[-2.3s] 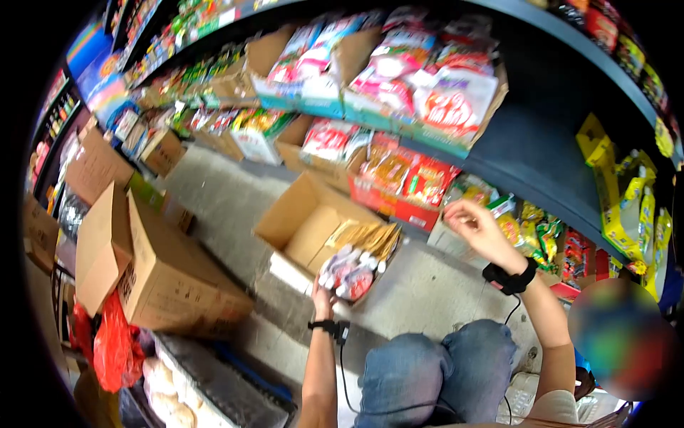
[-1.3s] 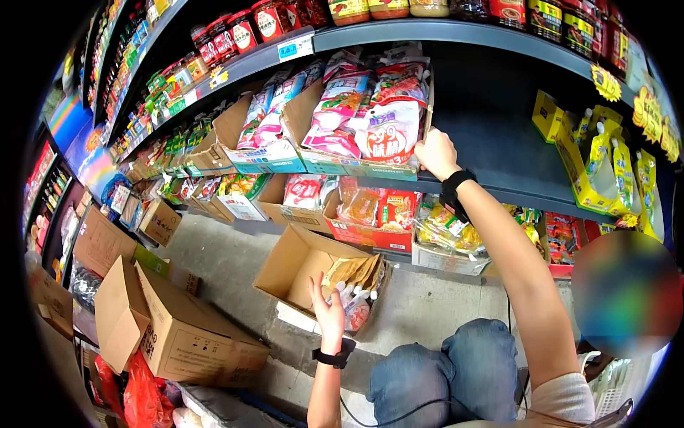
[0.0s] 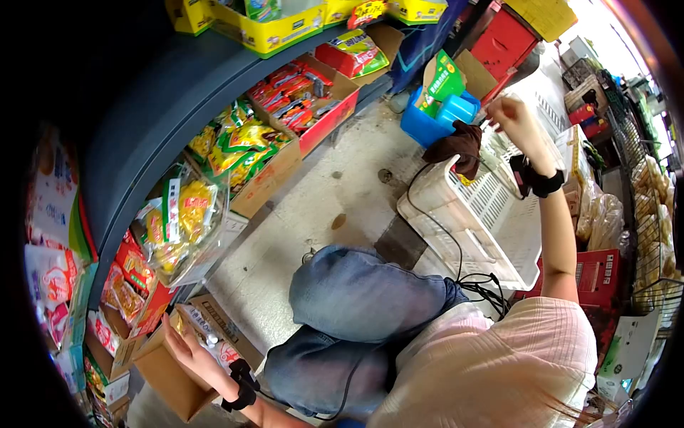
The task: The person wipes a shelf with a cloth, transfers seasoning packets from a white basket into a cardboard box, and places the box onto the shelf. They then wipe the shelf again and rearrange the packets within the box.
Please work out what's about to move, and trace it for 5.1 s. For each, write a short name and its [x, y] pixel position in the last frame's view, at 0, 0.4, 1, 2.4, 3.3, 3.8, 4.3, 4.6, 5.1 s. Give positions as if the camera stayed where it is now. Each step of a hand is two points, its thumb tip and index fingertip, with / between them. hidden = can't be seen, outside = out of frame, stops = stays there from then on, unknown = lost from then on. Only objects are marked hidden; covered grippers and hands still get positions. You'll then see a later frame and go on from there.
dark brown cloth: [457, 148] [449, 144] [224, 241] [172, 167] [191, 134] [204, 117] [131, 264] [115, 300] [130, 252]
left hand: [183, 327]/[165, 312] [190, 324]/[172, 306] [237, 308]/[157, 263] [162, 266]/[146, 257] [155, 256]/[143, 248] [152, 249]/[142, 242] [136, 304]/[125, 303] [131, 336]/[124, 335] [135, 314]/[128, 309]
right hand: [491, 111]/[487, 111] [456, 140]/[464, 138] [269, 240]/[244, 228] [190, 180]/[151, 165] [207, 142]/[173, 120] [209, 133]/[196, 105] [133, 282]/[115, 285] [112, 315]/[100, 317] [139, 247]/[104, 252]

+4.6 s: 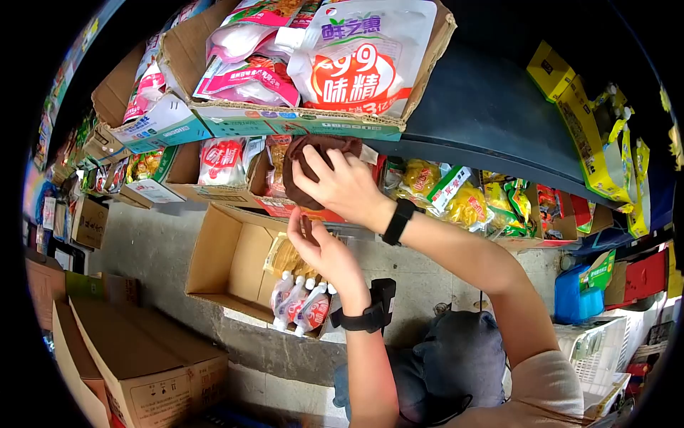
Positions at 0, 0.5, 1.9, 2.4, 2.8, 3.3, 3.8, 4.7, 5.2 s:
dark brown cloth: [315, 168] [421, 175] [294, 174] [301, 187] [334, 172] [454, 184] [406, 183] [409, 190] [450, 187]
left hand: [314, 218]/[297, 204] [329, 205]/[321, 191] [305, 206]/[304, 196] [293, 222]/[291, 213] [293, 233]/[292, 220] [316, 230]/[314, 216] [340, 215]/[335, 201] [309, 220]/[307, 207] [321, 219]/[320, 204]
right hand: [317, 178]/[302, 161] [443, 187]/[419, 146] [317, 174]/[302, 137] [321, 185]/[303, 144] [354, 187]/[338, 136] [485, 198]/[481, 147] [419, 184]/[408, 150] [435, 203]/[421, 153] [474, 200]/[474, 150]

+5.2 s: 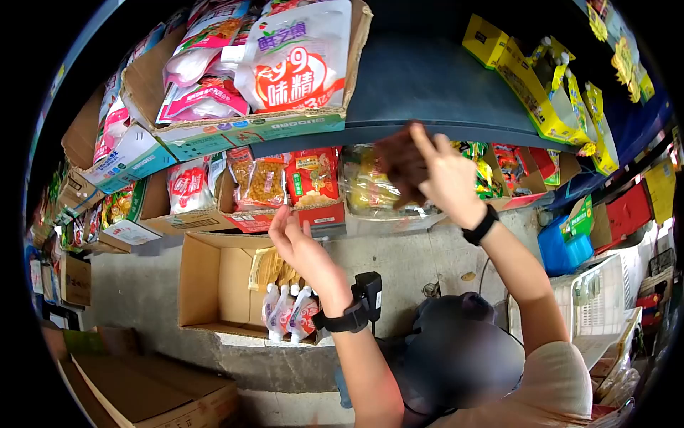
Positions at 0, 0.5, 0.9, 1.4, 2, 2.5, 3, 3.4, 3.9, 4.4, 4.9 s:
dark brown cloth: [403, 163] [389, 166] [373, 169] [382, 171] [471, 160] [470, 157] [449, 162] [448, 160] [496, 163] [489, 162] [489, 154]
left hand: [287, 216]/[284, 203] [299, 207]/[296, 198] [313, 204]/[309, 195] [299, 205]/[295, 193] [297, 204]/[293, 194] [308, 198]/[302, 186] [326, 194]/[319, 184] [326, 194]/[318, 182] [316, 199]/[310, 187] [321, 195]/[315, 184] [312, 198]/[307, 186]
right hand: [429, 170]/[417, 123] [416, 178]/[408, 128] [403, 185]/[396, 130] [406, 184]/[393, 135] [480, 172]/[495, 131] [482, 174]/[493, 133] [463, 177]/[471, 136] [460, 179]/[471, 136] [506, 165]/[517, 137] [500, 168]/[504, 136] [503, 163]/[501, 127]

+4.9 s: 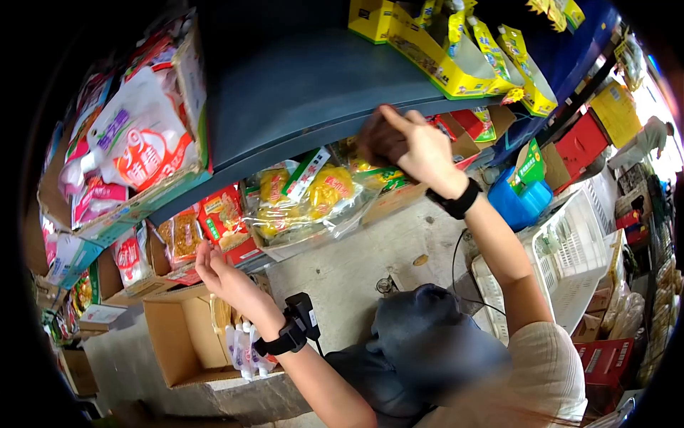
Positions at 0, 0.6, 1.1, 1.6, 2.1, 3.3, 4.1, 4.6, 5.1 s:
dark brown cloth: [382, 140] [418, 132] [407, 138] [318, 161] [391, 145] [427, 137] [419, 147] [450, 138] [463, 133]
left hand: [208, 250]/[204, 239] [217, 238]/[213, 227] [222, 239]/[218, 228] [232, 235]/[228, 225] [226, 233]/[216, 225] [302, 140]/[296, 127] [247, 149]/[247, 137] [233, 156]/[235, 142] [223, 164]/[226, 151]
right hand: [402, 144]/[387, 107] [440, 129]/[426, 99] [433, 136]/[419, 102] [342, 174]/[327, 122] [409, 151]/[404, 110] [435, 140]/[438, 106] [435, 149]/[434, 113] [458, 137]/[459, 107] [471, 124]/[472, 101]

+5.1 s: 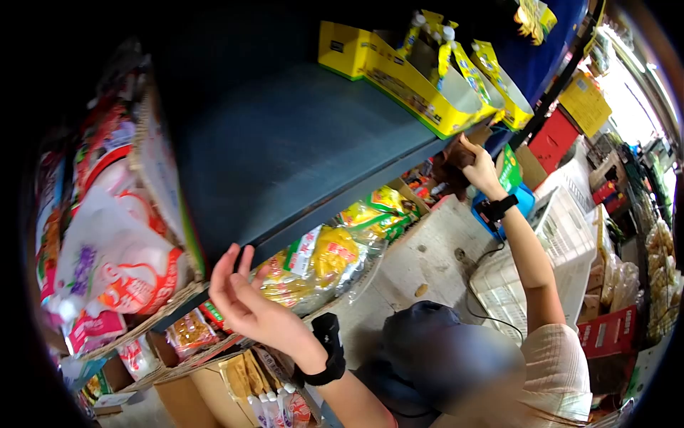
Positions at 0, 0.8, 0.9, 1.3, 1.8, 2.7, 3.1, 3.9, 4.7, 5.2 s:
dark brown cloth: [454, 167] [360, 155] [343, 154] [311, 137] [294, 151] [354, 125] [354, 126] [238, 236] [197, 108] [216, 139]
left hand: [228, 273]/[225, 253] [253, 286]/[254, 264] [249, 291]/[251, 271] [258, 274]/[258, 256] [220, 294]/[221, 279] [227, 314]/[224, 294] [218, 321]/[215, 301] [212, 310]/[208, 307] [186, 301]/[169, 307] [193, 303]/[167, 303]
right hand: [461, 157]/[459, 132] [369, 179]/[359, 106] [360, 199]/[331, 137] [323, 152]/[277, 137] [314, 157]/[277, 168] [376, 133]/[332, 120] [360, 128]/[328, 111] [264, 229]/[221, 253] [208, 104]/[179, 114] [244, 136]/[204, 151]

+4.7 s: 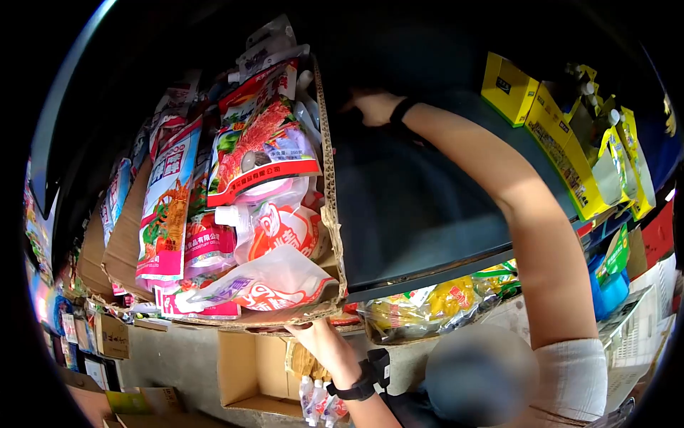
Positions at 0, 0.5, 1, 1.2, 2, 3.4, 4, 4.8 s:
dark brown cloth: [356, 110] [381, 159] [407, 115] [435, 158] [464, 107] [406, 110] [488, 121] [369, 185]
left hand: [306, 301]/[283, 295] [314, 305]/[283, 291] [300, 304]/[270, 306] [301, 299]/[274, 299] [298, 301]/[275, 297] [300, 303]/[279, 302] [293, 323]/[275, 315] [272, 342]/[259, 328]
right hand: [369, 110]/[335, 110] [410, 164]/[367, 169] [421, 120]/[382, 116] [466, 171]/[420, 167] [475, 119]/[441, 102] [404, 117]/[385, 108] [490, 123]/[470, 101] [382, 203]/[348, 194]

